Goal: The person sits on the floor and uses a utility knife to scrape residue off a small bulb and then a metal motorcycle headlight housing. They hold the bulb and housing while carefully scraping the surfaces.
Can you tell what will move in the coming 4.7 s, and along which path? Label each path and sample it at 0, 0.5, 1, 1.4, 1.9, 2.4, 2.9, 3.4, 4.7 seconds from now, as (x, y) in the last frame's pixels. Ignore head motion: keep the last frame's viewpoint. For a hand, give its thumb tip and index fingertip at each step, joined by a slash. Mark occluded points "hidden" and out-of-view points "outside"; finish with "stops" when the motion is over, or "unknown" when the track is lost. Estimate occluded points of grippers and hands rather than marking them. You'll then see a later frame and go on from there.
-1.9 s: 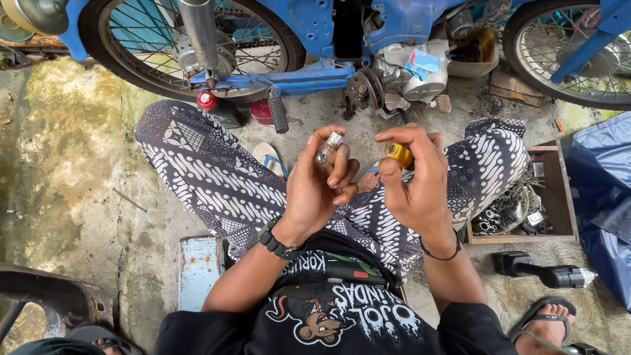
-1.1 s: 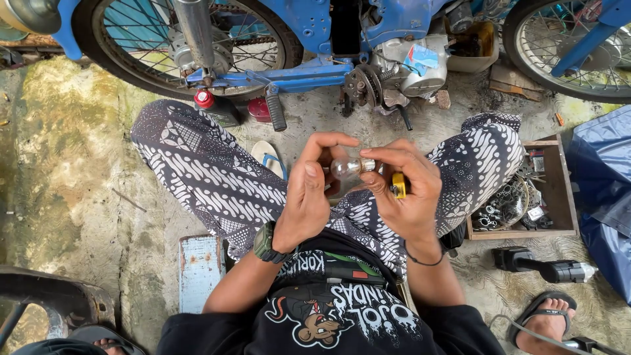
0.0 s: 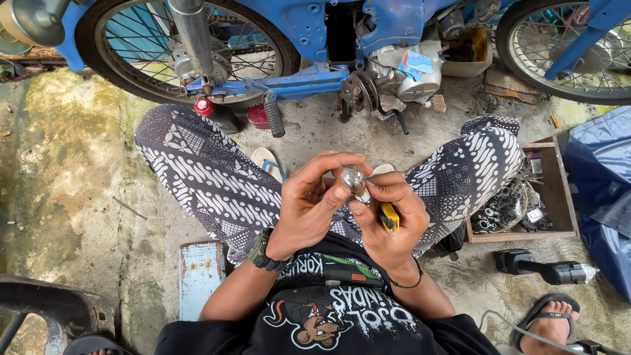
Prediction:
small glass bulb with metal base: (356, 183) (353, 185) (354, 185) (355, 186) (357, 186) (358, 187) (359, 187) (359, 185) (359, 171)
yellow and grey utility knife: (388, 215) (384, 215) (384, 216) (386, 217) (389, 217) (391, 218) (393, 218) (387, 215) (407, 159)
left hand: (351, 184)/(363, 153) (351, 185)/(361, 156) (347, 186)/(360, 158) (351, 187)/(363, 158) (351, 186)/(362, 159) (352, 186)/(363, 159) (353, 187)/(362, 160) (351, 187)/(361, 160) (350, 176)/(348, 152)
right hand: (353, 198)/(367, 190) (357, 200)/(364, 195) (362, 201)/(362, 199) (364, 201)/(360, 200) (373, 197)/(361, 208) (376, 195)/(362, 221) (377, 193)/(361, 229) (375, 189)/(352, 225) (378, 139)/(381, 169)

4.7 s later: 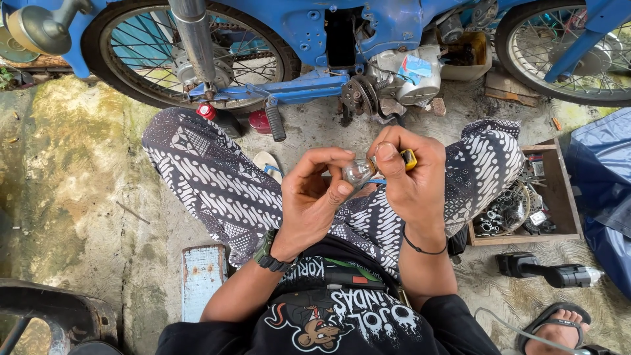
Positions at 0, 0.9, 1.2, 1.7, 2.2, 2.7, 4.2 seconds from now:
small glass bulb with metal base: (359, 172) (354, 168) (352, 160) (353, 161) (351, 162) (349, 162) (334, 158)
yellow and grey utility knife: (406, 160) (404, 165) (412, 177) (412, 176) (408, 171) (403, 167) hidden
left hand: (350, 177)/(348, 153) (341, 179)/(347, 153) (332, 171)/(343, 151) (334, 170)/(345, 156) (335, 171)/(347, 159) (333, 170)/(346, 158) (312, 168)/(318, 157)
right hand: (377, 140)/(381, 170) (384, 147)/(376, 173) (376, 164)/(376, 135) (373, 158)/(367, 149) (373, 152)/(369, 149) (371, 146)/(372, 152) (334, 158)/(326, 154)

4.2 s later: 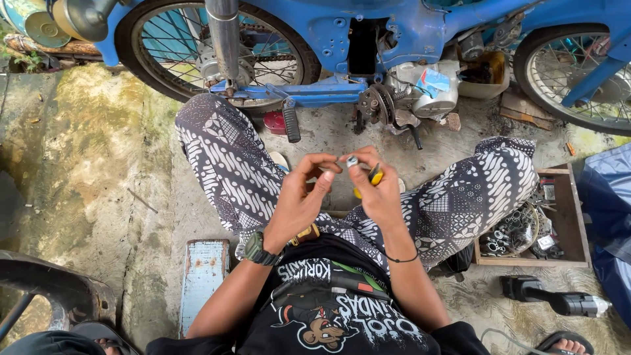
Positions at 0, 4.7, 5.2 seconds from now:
right hand: (351, 163)/(343, 158) (370, 156)/(362, 151) (371, 159)/(363, 154)

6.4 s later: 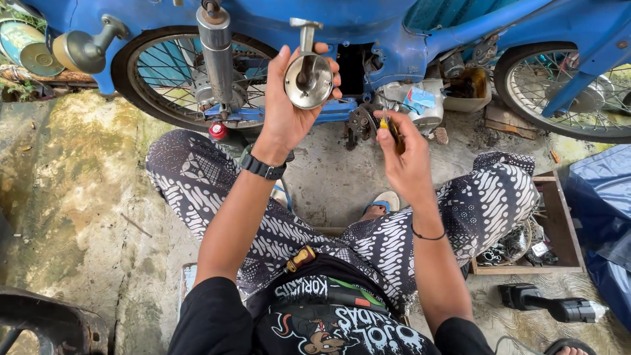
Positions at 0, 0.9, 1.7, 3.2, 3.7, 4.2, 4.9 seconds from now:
yellow and grey utility knife: (390, 131) (370, 117) (364, 126) (329, 69) (359, 116) (388, 185) (378, 205)
chrome lamp housing with stem: (309, 77) (328, 104) (314, 116) (295, 104) (322, 138) (327, 170) (313, 177)
left hand: (288, 50)/(325, 51) (317, 86)/(329, 75) (300, 98)/(310, 95) (286, 84)/(292, 89) (318, 119)/(324, 124) (314, 153)/(325, 143) (299, 164)/(306, 151)
right hand: (379, 130)/(374, 115) (361, 122)/(361, 107) (366, 119)/(369, 119) (360, 100)/(350, 87) (347, 144)/(351, 104) (354, 181)/(357, 173) (340, 196)/(344, 190)

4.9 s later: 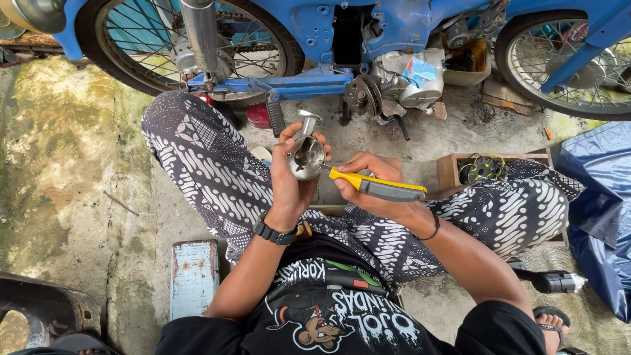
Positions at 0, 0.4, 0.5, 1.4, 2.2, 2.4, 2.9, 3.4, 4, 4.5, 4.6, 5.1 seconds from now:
yellow and grey utility knife: (377, 186) (382, 190) (384, 190) (401, 173) (419, 206) (423, 208) (424, 210) (421, 195) (403, 192) (395, 198) (399, 192) (402, 195)
chrome lamp housing with stem: (307, 156) (311, 161) (311, 162) (325, 153) (341, 168) (343, 170) (338, 168) (338, 158) (327, 156) (322, 156) stops
left hand: (292, 142)/(300, 128) (296, 145)/(306, 133) (295, 145)/(305, 132) (305, 141)/(324, 123) (318, 145)/(350, 143) (319, 146)/(353, 146) (314, 144)/(347, 141) (315, 136)/(346, 133) (305, 138)/(335, 133) (299, 137)/(327, 132) (300, 138)/(328, 134) (298, 144)/(329, 135)
right hand: (336, 177)/(341, 171) (340, 178)/(343, 174) (342, 177)/(346, 173) (355, 166)/(359, 160) (362, 185)/(368, 177) (364, 189)/(370, 179) (359, 189)/(366, 180) (362, 176)/(369, 168) (348, 174)/(354, 166) (341, 176)/(348, 171) (342, 175)/(351, 168) (347, 177)/(353, 168)

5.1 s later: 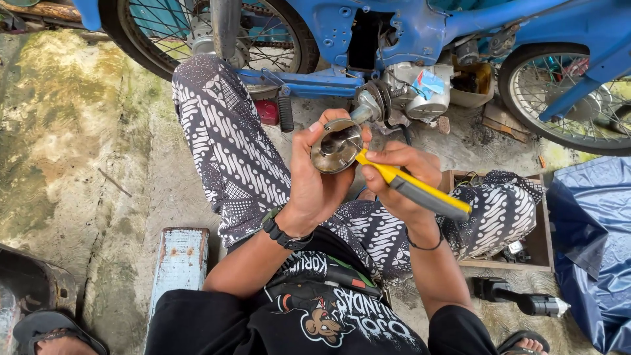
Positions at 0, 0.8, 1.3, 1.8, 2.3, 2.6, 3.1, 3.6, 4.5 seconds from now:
yellow and grey utility knife: (413, 187) (405, 195) (403, 194) (403, 199) (405, 200) (405, 199) (436, 201) (449, 192) (298, 211)
chrome lamp housing with stem: (337, 144) (333, 147) (330, 152) (332, 155) (332, 156) (332, 155) (336, 139) (339, 148) (236, 124)
left hand: (317, 125)/(347, 121) (312, 129)/(336, 124) (310, 136)/(332, 129) (312, 139)/(332, 131) (314, 139)/(334, 132) (315, 139)/(334, 132) (337, 149)/(335, 109) (340, 132)/(341, 106) (211, 112)/(233, 99)
right hand: (360, 165)/(367, 157) (370, 178)/(376, 168) (369, 176)/(378, 168) (367, 177)/(378, 170) (368, 178)/(379, 170) (365, 179)/(376, 171) (407, 185)/(412, 171) (429, 173)/(426, 163) (296, 218)/(292, 208)

